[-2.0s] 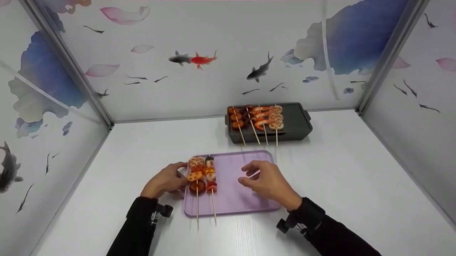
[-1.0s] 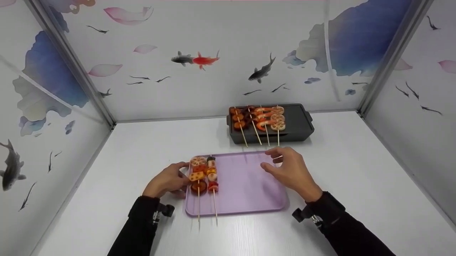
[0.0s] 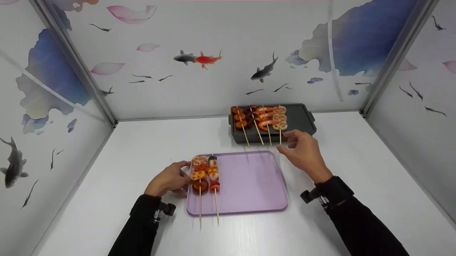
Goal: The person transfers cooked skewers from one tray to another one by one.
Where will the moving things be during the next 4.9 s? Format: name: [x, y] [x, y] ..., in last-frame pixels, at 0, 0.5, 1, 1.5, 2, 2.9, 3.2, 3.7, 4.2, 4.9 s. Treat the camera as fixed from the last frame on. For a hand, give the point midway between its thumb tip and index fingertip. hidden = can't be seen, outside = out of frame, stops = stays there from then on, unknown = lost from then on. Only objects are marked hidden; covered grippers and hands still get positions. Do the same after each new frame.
right hand: [284, 142] [286, 137] [282, 136] [282, 137] [283, 140] [290, 138] [291, 140] stops

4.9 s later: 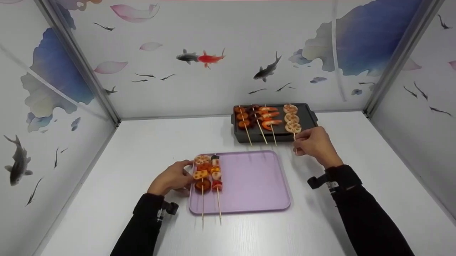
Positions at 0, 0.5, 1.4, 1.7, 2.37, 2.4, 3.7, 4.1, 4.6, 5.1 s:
lotus root slice skewer: [292, 123] [293, 125] [290, 131] [288, 133] [277, 138] [276, 138] [251, 155] [245, 161] [239, 168] [236, 178]
right hand: [297, 141] [297, 145] [295, 153] [293, 155] [284, 161] [283, 161] [263, 180] [258, 185] [252, 193] [246, 202]

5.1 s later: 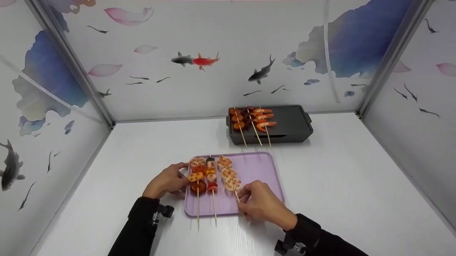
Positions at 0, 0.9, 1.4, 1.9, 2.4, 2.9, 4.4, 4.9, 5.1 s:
right hand: [242, 203] [230, 210] [230, 210] [231, 208] [232, 204] [236, 195] [258, 161] [268, 149] [272, 144]

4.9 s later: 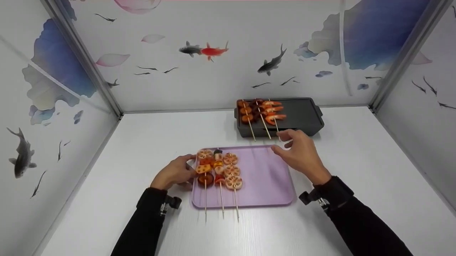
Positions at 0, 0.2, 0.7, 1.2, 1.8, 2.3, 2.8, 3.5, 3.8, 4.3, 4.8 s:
shrimp skewer: [274, 114] [274, 114] [274, 114] [274, 114] [274, 114] [274, 114] [278, 114] [280, 117] stops
right hand: [278, 142] [281, 138] [283, 131] [280, 130] [280, 131] [283, 130] [286, 133] [287, 135] stops

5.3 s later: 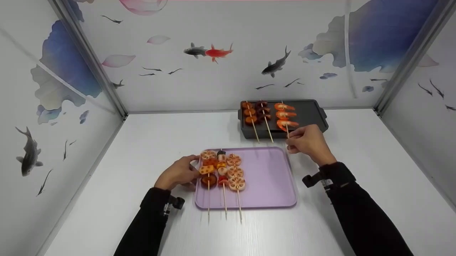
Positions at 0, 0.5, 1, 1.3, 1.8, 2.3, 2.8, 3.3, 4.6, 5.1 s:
shrimp skewer: [286, 119] [284, 119] [281, 120] [279, 123] [276, 128] [272, 132] [266, 136] [260, 142] [248, 159] [249, 164]
right hand: [289, 141] [288, 141] [286, 145] [285, 148] [284, 154] [281, 159] [276, 165] [271, 171] [263, 187] [263, 193]

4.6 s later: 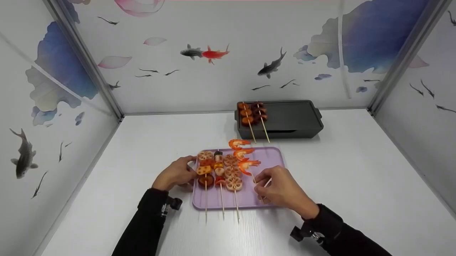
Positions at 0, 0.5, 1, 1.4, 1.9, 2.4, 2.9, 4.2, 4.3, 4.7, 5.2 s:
shrimp skewer: [244, 159] [246, 164] [248, 170] stops
right hand: [260, 186] [260, 192] [259, 197] [258, 200] [255, 202] [254, 202] [255, 200] [271, 157] [272, 154] [274, 145] [272, 136]

